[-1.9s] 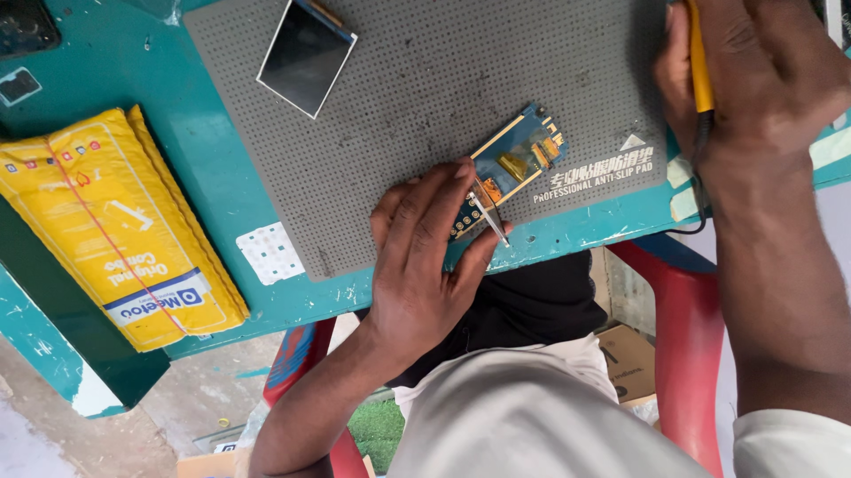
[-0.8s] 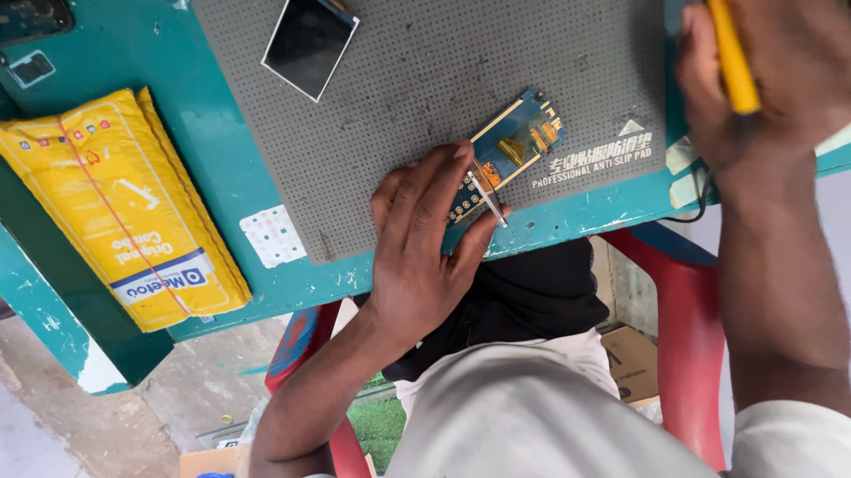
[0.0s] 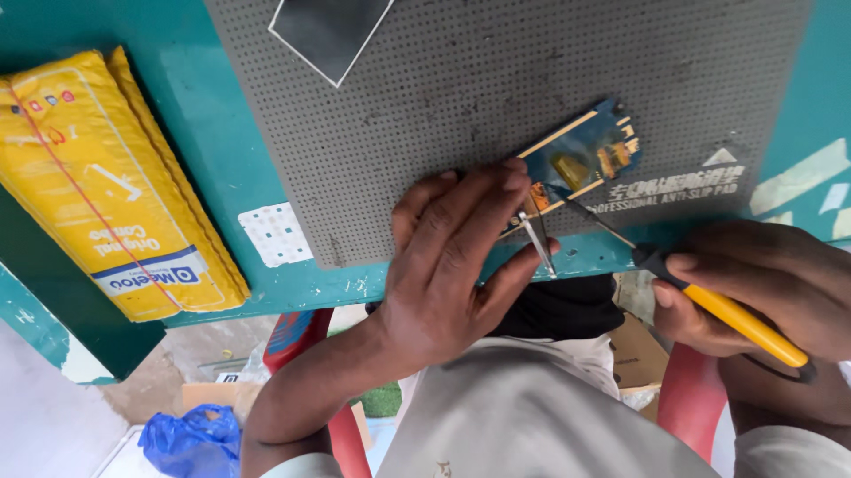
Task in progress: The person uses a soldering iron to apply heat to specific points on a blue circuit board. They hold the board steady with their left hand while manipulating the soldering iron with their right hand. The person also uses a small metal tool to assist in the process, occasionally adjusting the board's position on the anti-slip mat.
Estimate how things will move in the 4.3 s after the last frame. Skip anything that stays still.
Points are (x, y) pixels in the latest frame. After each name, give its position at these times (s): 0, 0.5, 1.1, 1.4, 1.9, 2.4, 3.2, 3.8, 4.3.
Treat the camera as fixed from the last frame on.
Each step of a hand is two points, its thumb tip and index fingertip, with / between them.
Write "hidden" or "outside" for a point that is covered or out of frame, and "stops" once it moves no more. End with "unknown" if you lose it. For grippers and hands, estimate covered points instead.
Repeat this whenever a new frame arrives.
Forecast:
yellow-handled soldering iron: (694, 292) (689, 284) (682, 285) (680, 285) (683, 285) (687, 287) (677, 286) (681, 291) (682, 293)
right hand: (657, 269)/(687, 252) (660, 269)/(680, 251) (652, 269)/(673, 251) (651, 270)/(668, 249) (655, 267)/(672, 246) (654, 269)/(673, 252) (648, 271)/(664, 249) (646, 272)/(667, 261) (651, 280)/(668, 264)

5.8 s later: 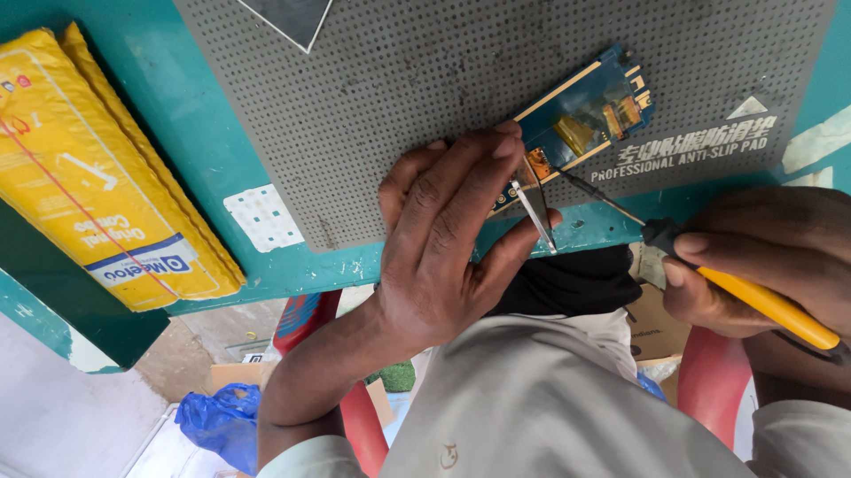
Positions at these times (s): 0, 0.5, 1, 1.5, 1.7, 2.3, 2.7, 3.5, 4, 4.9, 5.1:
right hand: (669, 256)/(686, 239) (674, 262)/(689, 245) (669, 257)/(687, 239) (670, 256)/(686, 240) (666, 257)/(685, 241) (667, 258)/(688, 243) (670, 258)/(688, 243) (672, 257)/(682, 237) (666, 260)/(682, 240) (670, 259)/(685, 240) (679, 265)/(711, 245)

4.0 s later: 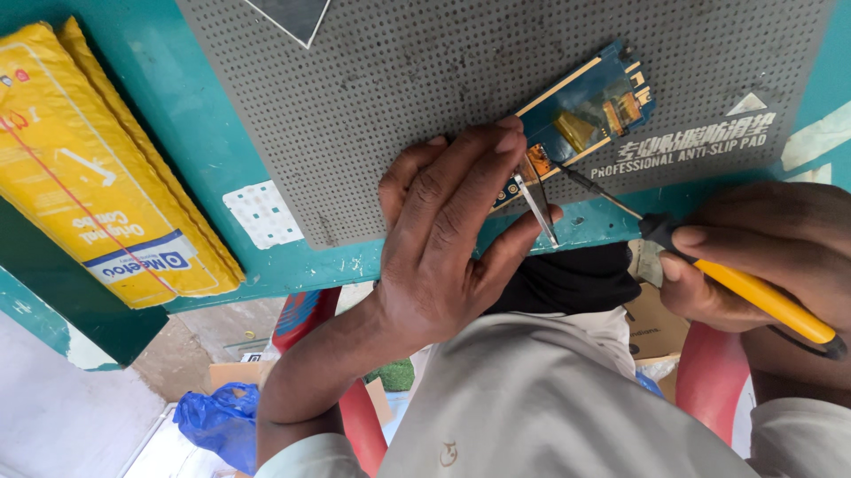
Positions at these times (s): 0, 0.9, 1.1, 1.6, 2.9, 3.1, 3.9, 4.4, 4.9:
yellow-handled soldering iron: (702, 264) (703, 266) (722, 274) (761, 252) (750, 233) (750, 236) (747, 232) (735, 228) (682, 208)
blue circuit board: (560, 122) (559, 125) (561, 128) (573, 155) (576, 147) stops
small LCD screen with orange flex cable: (536, 206) (535, 208) (536, 211) (526, 205) (516, 186) stops
left hand: (550, 217)/(505, 144) (547, 219)/(505, 147) (547, 220)/(506, 149) (542, 222)/(503, 172) (539, 216)/(483, 161) (535, 216)/(500, 164) (532, 208)/(481, 164) stops
right hand: (668, 257)/(684, 236) (672, 255)/(687, 236) (681, 261)/(713, 241) (720, 238)/(771, 214) (705, 225)/(736, 203) (704, 226)/(735, 200) (700, 224)/(734, 197) (689, 223)/(715, 189) (644, 197)/(692, 180)

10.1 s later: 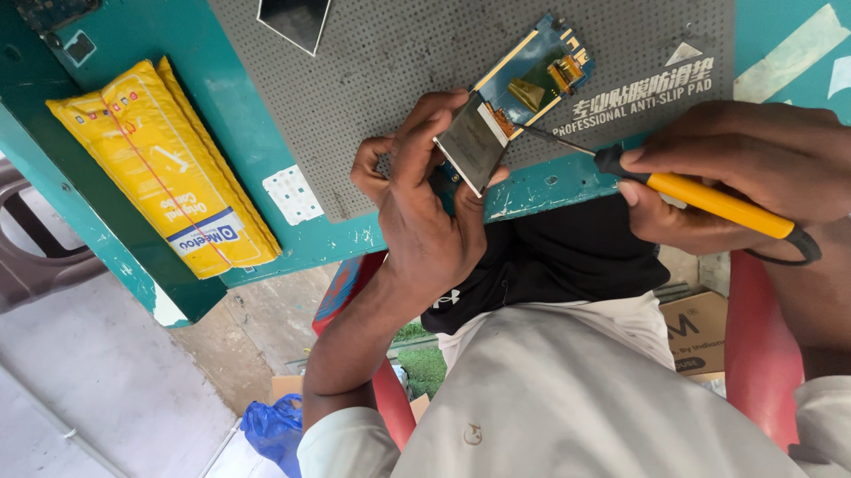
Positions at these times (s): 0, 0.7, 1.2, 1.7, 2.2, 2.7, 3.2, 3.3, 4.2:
right hand: (631, 179)/(655, 153) (622, 179)/(640, 154) (624, 174)/(652, 148) (617, 171)/(666, 138) (626, 176)/(650, 140) (612, 173)/(641, 146) (612, 172)/(632, 143) (608, 169)/(634, 143) (624, 170)/(640, 143)

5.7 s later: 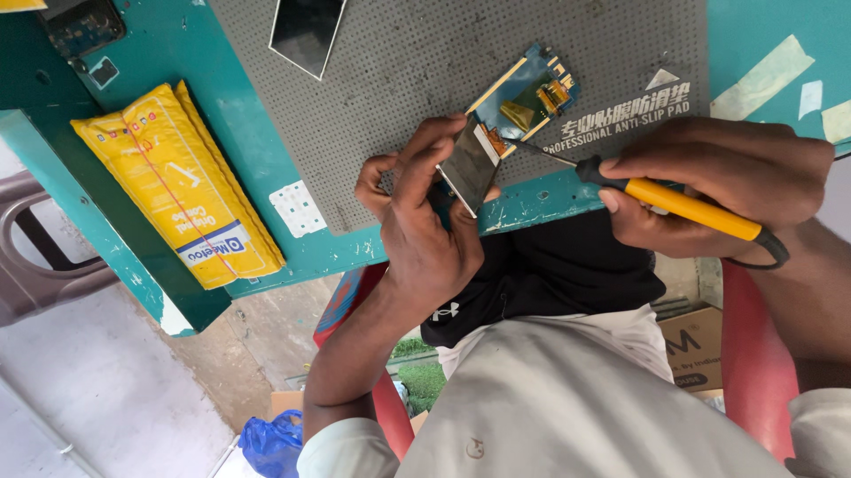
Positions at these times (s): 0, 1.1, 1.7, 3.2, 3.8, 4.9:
yellow-handled soldering iron: (636, 187) (638, 188) (633, 186) (646, 192) (699, 205) (659, 220)
small LCD screen with orange flex cable: (469, 165) (471, 164) (469, 165) (468, 165) (478, 168) (495, 168)
left hand: (463, 187)/(440, 145) (456, 193)/(445, 143) (453, 194)/(444, 143) (466, 190)/(438, 142) (502, 186)/(448, 147) (501, 187)/(490, 197)
right hand: (600, 178)/(614, 158) (603, 183)/(616, 157) (594, 176)/(609, 158) (615, 185)/(643, 160) (691, 217)/(691, 192) (645, 234)/(647, 209)

